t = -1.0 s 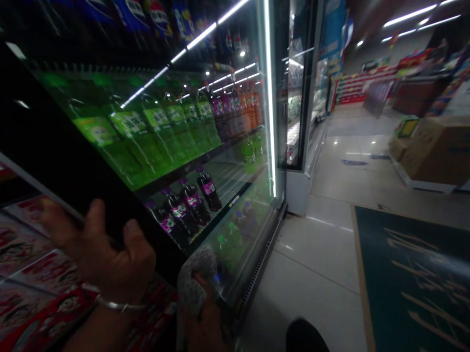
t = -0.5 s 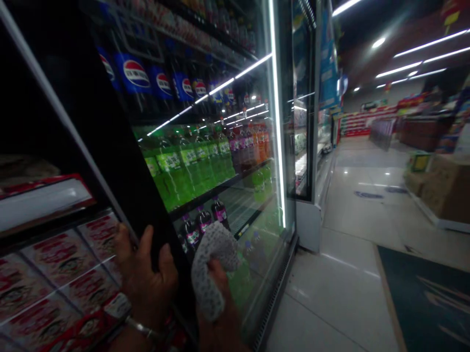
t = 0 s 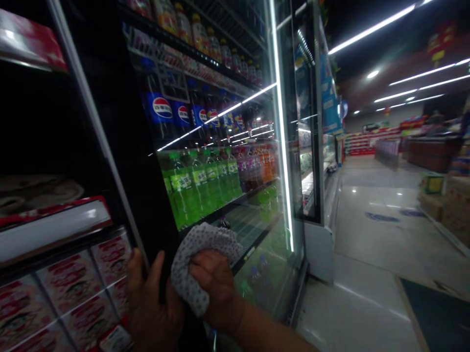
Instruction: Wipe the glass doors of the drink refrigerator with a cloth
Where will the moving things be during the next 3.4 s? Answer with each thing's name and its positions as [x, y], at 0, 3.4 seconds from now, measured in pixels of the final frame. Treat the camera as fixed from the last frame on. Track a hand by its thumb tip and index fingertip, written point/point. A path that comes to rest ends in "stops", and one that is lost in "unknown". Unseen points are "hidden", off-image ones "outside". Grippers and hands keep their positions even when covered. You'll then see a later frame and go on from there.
gray patterned cloth: [200, 256] [286, 210]
right hand: [193, 291]/[188, 269] [282, 212]/[280, 215]

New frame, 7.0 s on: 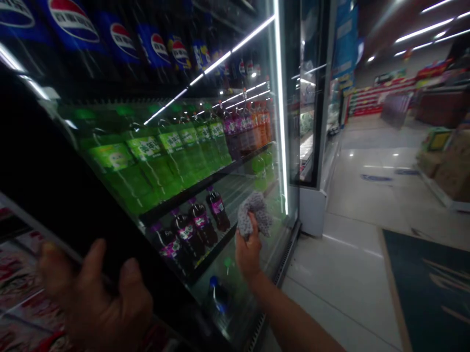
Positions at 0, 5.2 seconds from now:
gray patterned cloth: [254, 213] [284, 238]
right hand: [240, 231]/[246, 215] [278, 235]/[278, 239]

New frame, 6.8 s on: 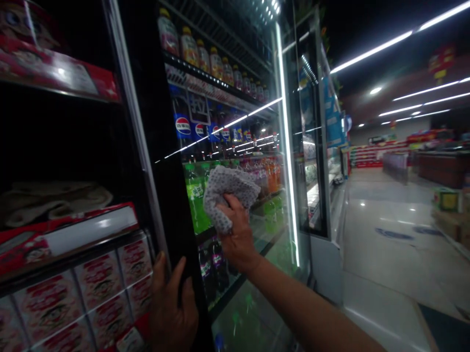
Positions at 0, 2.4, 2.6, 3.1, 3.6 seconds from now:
gray patterned cloth: [228, 194] [283, 184] [276, 188] [226, 239] [212, 268]
right hand: [220, 226]/[215, 207] [276, 192]/[278, 189] [267, 197]/[270, 190] [220, 272]/[214, 252] [207, 302]/[203, 279]

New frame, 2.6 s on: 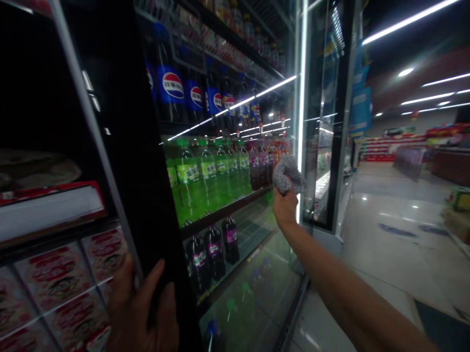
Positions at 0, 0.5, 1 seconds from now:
gray patterned cloth: [287, 175] [223, 236] [202, 272]
right hand: [275, 185]/[279, 177] [213, 276]/[206, 251] [193, 318]/[189, 286]

